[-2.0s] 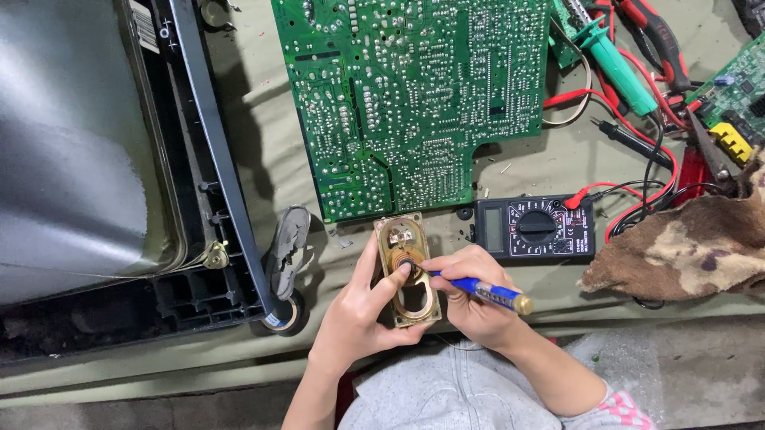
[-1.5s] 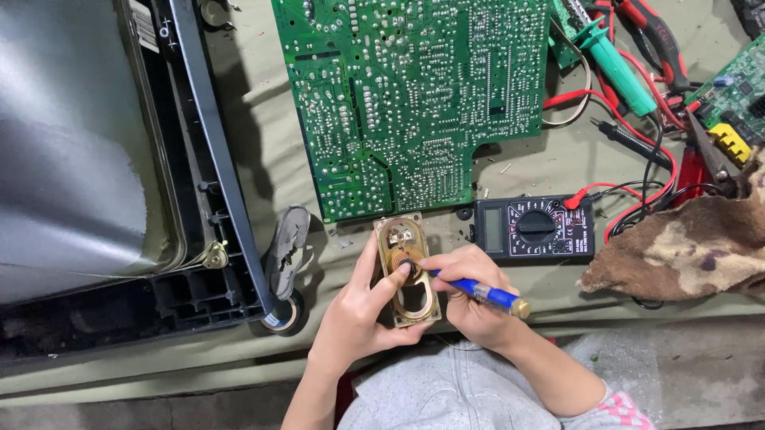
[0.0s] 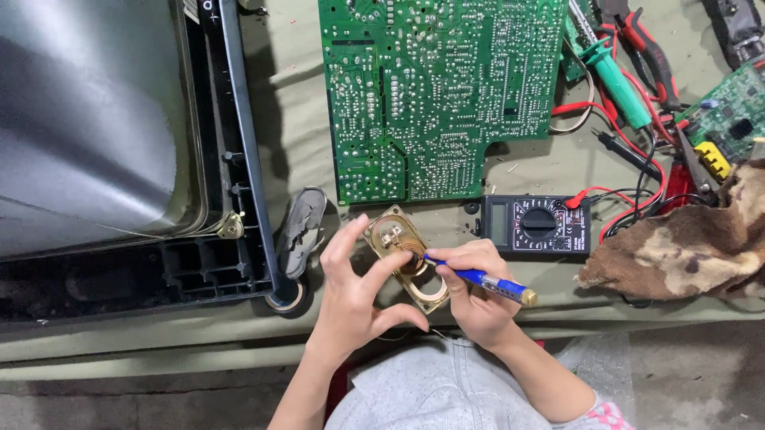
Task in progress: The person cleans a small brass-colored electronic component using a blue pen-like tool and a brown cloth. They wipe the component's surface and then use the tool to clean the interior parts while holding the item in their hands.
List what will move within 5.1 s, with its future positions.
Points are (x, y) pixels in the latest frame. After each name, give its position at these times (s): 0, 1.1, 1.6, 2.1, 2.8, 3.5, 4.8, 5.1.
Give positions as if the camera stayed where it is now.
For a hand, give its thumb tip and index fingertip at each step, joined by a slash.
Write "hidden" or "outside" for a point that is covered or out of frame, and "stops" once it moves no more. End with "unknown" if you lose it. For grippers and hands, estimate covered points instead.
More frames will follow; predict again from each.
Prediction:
blue pen-like screwdriver: (480, 278) (478, 294) (482, 307) (476, 298) (482, 302) (492, 295) (489, 285) (486, 285)
left hand: (431, 319)/(406, 254) (417, 288)/(407, 256) (420, 283)/(406, 256) (420, 286)/(407, 257) (421, 289)/(406, 254) (418, 289)/(402, 254) (417, 282)/(409, 253) (419, 281)/(411, 254)
right hand: (444, 268)/(453, 266) (439, 271)/(456, 271) (443, 280)/(459, 280) (441, 277)/(458, 277) (446, 278)/(459, 277) (458, 272)/(474, 274) (454, 270)/(464, 268) (449, 270)/(463, 268)

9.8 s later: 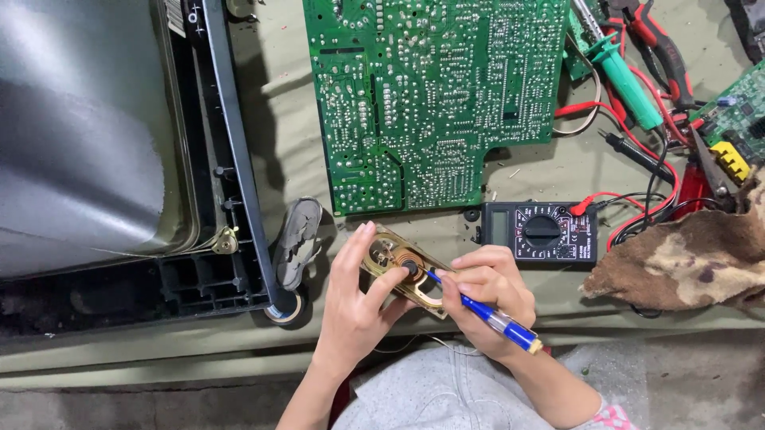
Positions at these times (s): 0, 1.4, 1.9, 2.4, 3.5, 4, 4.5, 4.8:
small brass-colored oval speaker: (409, 269) (409, 269) (412, 270) (408, 269) (385, 280) (379, 278) stops
blue pen-like screwdriver: (483, 312) (479, 327) (482, 321) (481, 320) (447, 339) (426, 344) (426, 341) (433, 339)
left hand: (420, 292)/(404, 267) (417, 292)/(407, 267) (418, 291)/(406, 267) (404, 290)/(392, 260) (388, 300)/(356, 240) (376, 302)/(348, 241) stops
right hand: (443, 280)/(465, 292) (438, 291)/(460, 313) (439, 289)/(462, 309) (434, 291)/(452, 301) (400, 312)/(419, 322) (392, 312)/(399, 312) stops

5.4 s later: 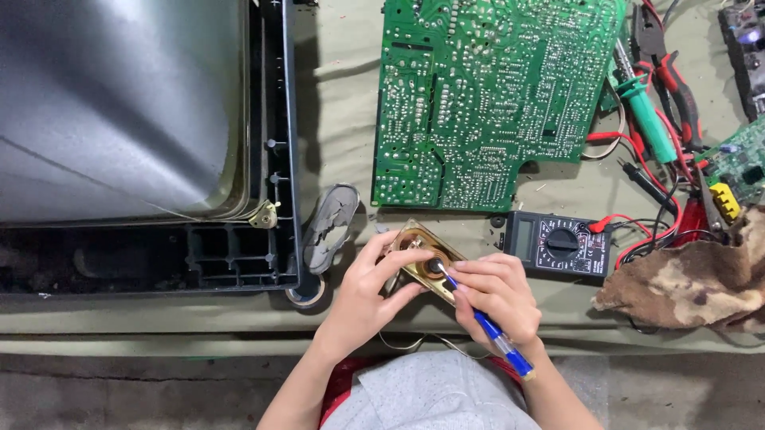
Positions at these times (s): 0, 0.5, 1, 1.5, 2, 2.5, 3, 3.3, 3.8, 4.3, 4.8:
small brass-colored oval speaker: (432, 263) (436, 261) (444, 259) (445, 263) (447, 271) (448, 288) (424, 253) (424, 264) (453, 309) (466, 364) (513, 372)
blue pen-like screwdriver: (486, 324) (507, 326) (521, 327) (526, 332) (555, 347) (608, 407) (565, 386) outside (496, 398) (541, 410) (592, 404)
left hand: (422, 284)/(429, 253) (438, 286)/(441, 256) (445, 285)/(449, 255) (442, 293)/(422, 247) (446, 285)/(458, 270) (443, 302)/(452, 293) (401, 261)/(421, 263) (408, 269)/(416, 271) (446, 357)/(439, 323) (479, 410)/(470, 326) outside/(505, 342)
right hand: (455, 292)/(457, 296) (471, 290)/(477, 299) (474, 286)/(485, 297) (460, 297)/(470, 293) (495, 304)/(493, 303) (562, 329)/(550, 327) (520, 311)/(530, 310) (520, 360)/(510, 300) (483, 340)/(469, 267) (497, 314)/(452, 306) (538, 310)/(495, 309)

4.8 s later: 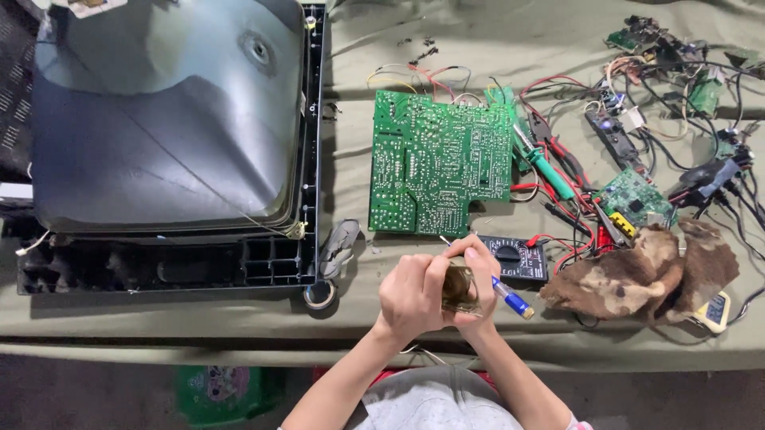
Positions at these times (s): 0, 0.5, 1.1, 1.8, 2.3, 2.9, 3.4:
small brass-colored oval speaker: (458, 288) (445, 295) (443, 299) (411, 271) (426, 278) (435, 292) (419, 271)
blue pen-like screwdriver: (498, 287) (501, 309) (498, 312) (540, 218) stops
left hand: (476, 307)/(445, 257) (448, 337)/(439, 272) (435, 301)/(428, 267) (384, 237)/(430, 268) (405, 241)/(441, 254) (437, 321)/(434, 277) (431, 281)/(419, 248)
right hand: (470, 252)/(448, 260) (472, 265)/(447, 270) (474, 269)/(449, 271) (554, 223)/(562, 203) (453, 271)/(443, 253) (456, 279)/(445, 279) (433, 272)/(447, 286)

